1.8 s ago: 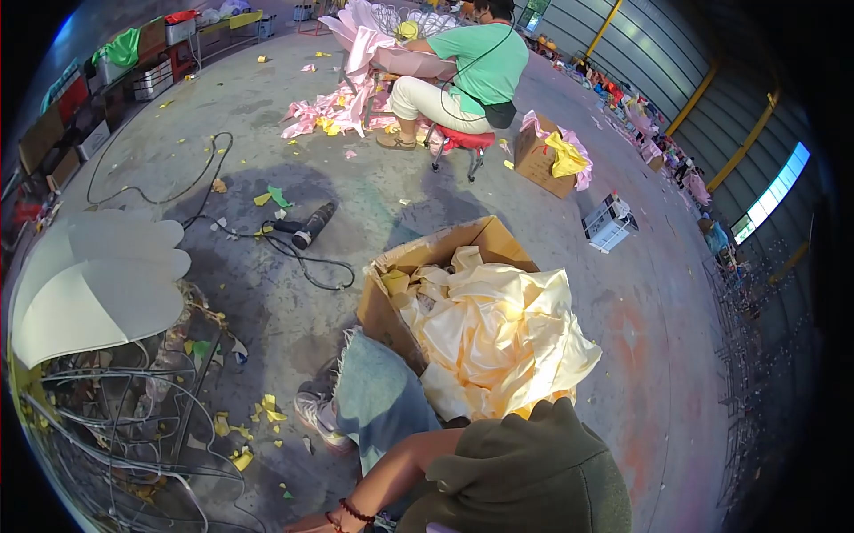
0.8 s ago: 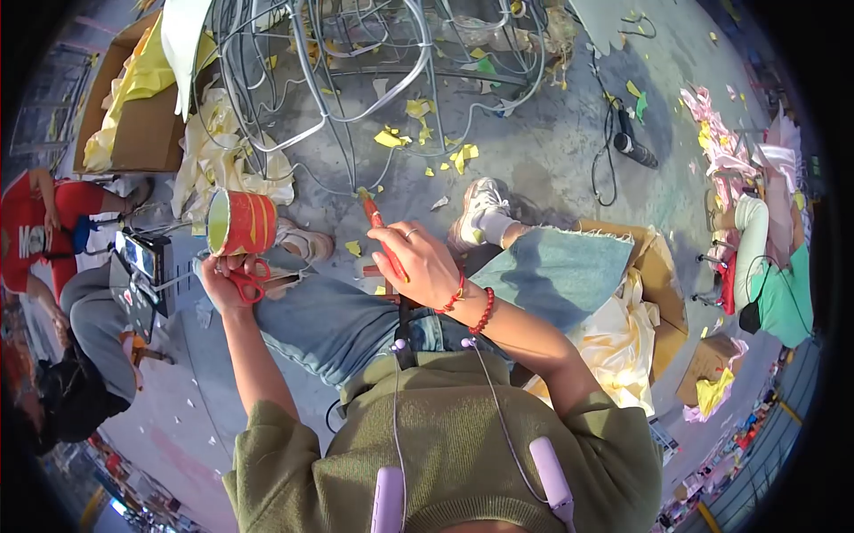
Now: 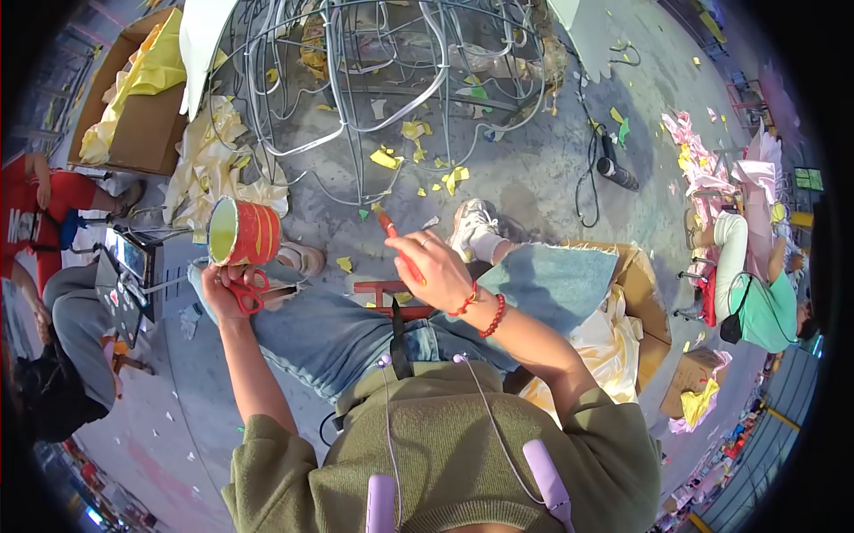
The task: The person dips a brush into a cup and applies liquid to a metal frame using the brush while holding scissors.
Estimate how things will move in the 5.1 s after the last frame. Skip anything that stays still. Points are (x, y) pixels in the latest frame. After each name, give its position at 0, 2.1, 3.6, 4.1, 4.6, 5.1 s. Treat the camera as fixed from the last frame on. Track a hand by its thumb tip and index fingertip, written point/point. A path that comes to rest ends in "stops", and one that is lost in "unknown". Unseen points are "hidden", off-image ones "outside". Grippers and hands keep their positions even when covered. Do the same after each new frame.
red paper cup: (244, 232) hidden (232, 250) (230, 253) (231, 261) hidden
red-handled brush: (399, 245) hidden (353, 240) (307, 202) (283, 211) hidden
red-handled scissors: (258, 292) hidden (245, 309) (241, 310) (239, 316) hidden

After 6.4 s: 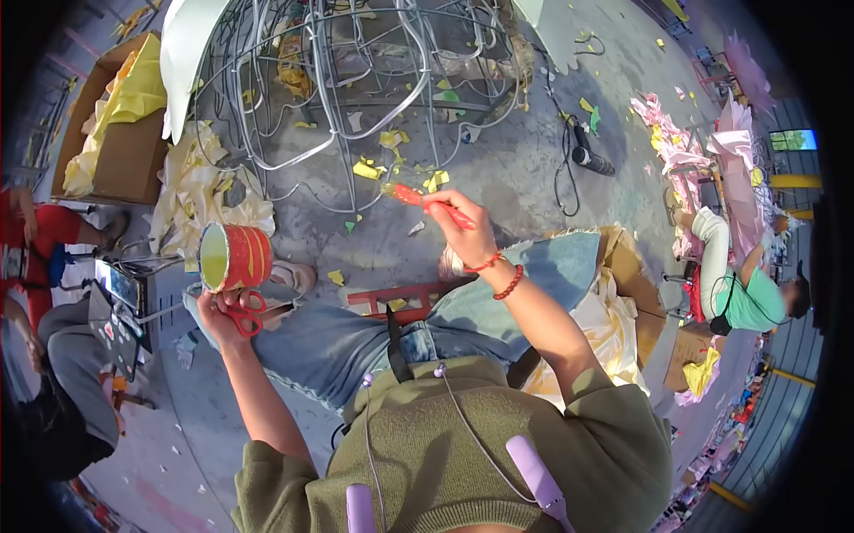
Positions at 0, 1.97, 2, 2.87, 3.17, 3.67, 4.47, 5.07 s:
red paper cup: (235, 257) (244, 245) (245, 245) (240, 256) (237, 258) (241, 256) (376, 241) (426, 237)
red-handled brush: (430, 204) (512, 188) (513, 188) (489, 184) (533, 119) (552, 118) (563, 135) (560, 126)
red-handled scissors: (254, 313) (265, 299) (266, 298) (257, 312) (257, 315) (257, 312) (351, 302) (391, 298)

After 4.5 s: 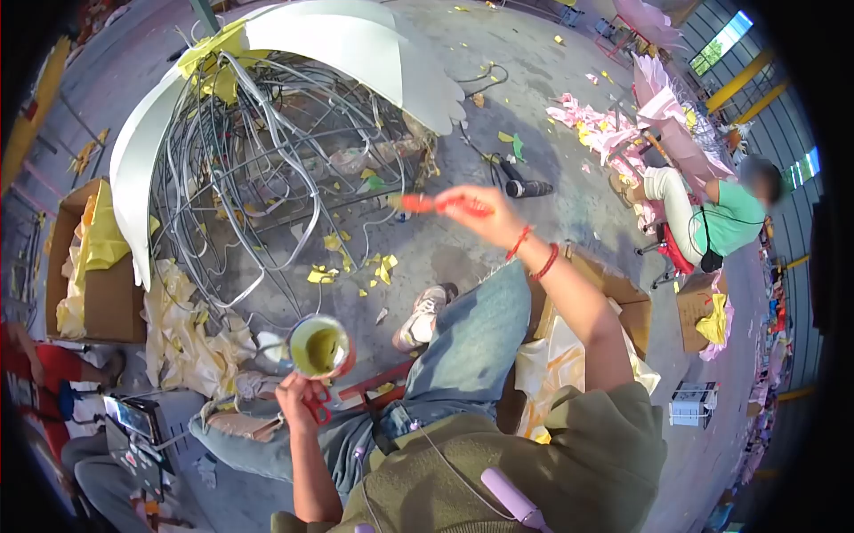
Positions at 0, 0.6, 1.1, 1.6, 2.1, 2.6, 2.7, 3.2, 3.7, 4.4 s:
red paper cup: (322, 348) (357, 334) (362, 335) (376, 308) (383, 298) (270, 358) (244, 370) (207, 388) stops
red-handled brush: (440, 205) (436, 197) (411, 136) (426, 288) (411, 288) (418, 126) (426, 146) (399, 101) (391, 101) (447, 201)
red-handled scissors: (316, 401) (344, 391) (351, 395) (327, 401) (304, 406) (284, 410) (266, 421) (235, 430) stops
left hand: (298, 376)/(304, 394) (333, 362)/(335, 384) (338, 363)/(341, 385) (358, 339)/(364, 358) (360, 332)/(368, 349) (257, 390)/(271, 397) (231, 401)/(246, 406) (195, 416)/(208, 428) stops
right hand: (446, 208)/(437, 196) (440, 198)/(430, 189) (419, 150)/(410, 140) (424, 282)/(421, 282) (415, 277)/(407, 285) (432, 136)/(425, 125) (433, 152)/(427, 144) (404, 106)/(397, 101) (398, 109)/(393, 102) (458, 203)/(447, 194)

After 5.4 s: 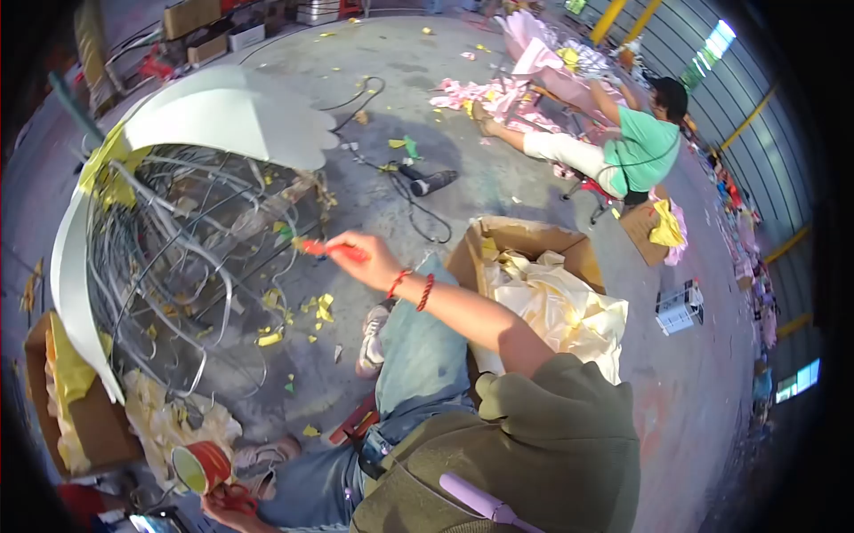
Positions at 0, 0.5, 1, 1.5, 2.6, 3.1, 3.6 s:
red paper cup: (201, 468) (202, 466) (203, 462) (204, 462) (204, 464) (230, 448) (328, 363)
red-handled brush: (331, 249) (329, 207) (330, 230) (302, 235) (273, 304) (254, 292) (368, 296)
red-handled scissors: (237, 500) (239, 497) (240, 495) (240, 496) (241, 498) (262, 483) hidden
left hand: (199, 495)/(214, 492) (200, 496)/(215, 500) (199, 490)/(215, 498) (200, 493)/(216, 500) (204, 493)/(217, 488) (225, 476)/(241, 475) (310, 382)/(319, 402)
right hand: (336, 254)/(333, 246) (336, 218)/(330, 210) (337, 234)/(330, 225) (309, 235)/(297, 227) (284, 302)/(268, 299) (267, 299)/(254, 295) (357, 287)/(359, 288)

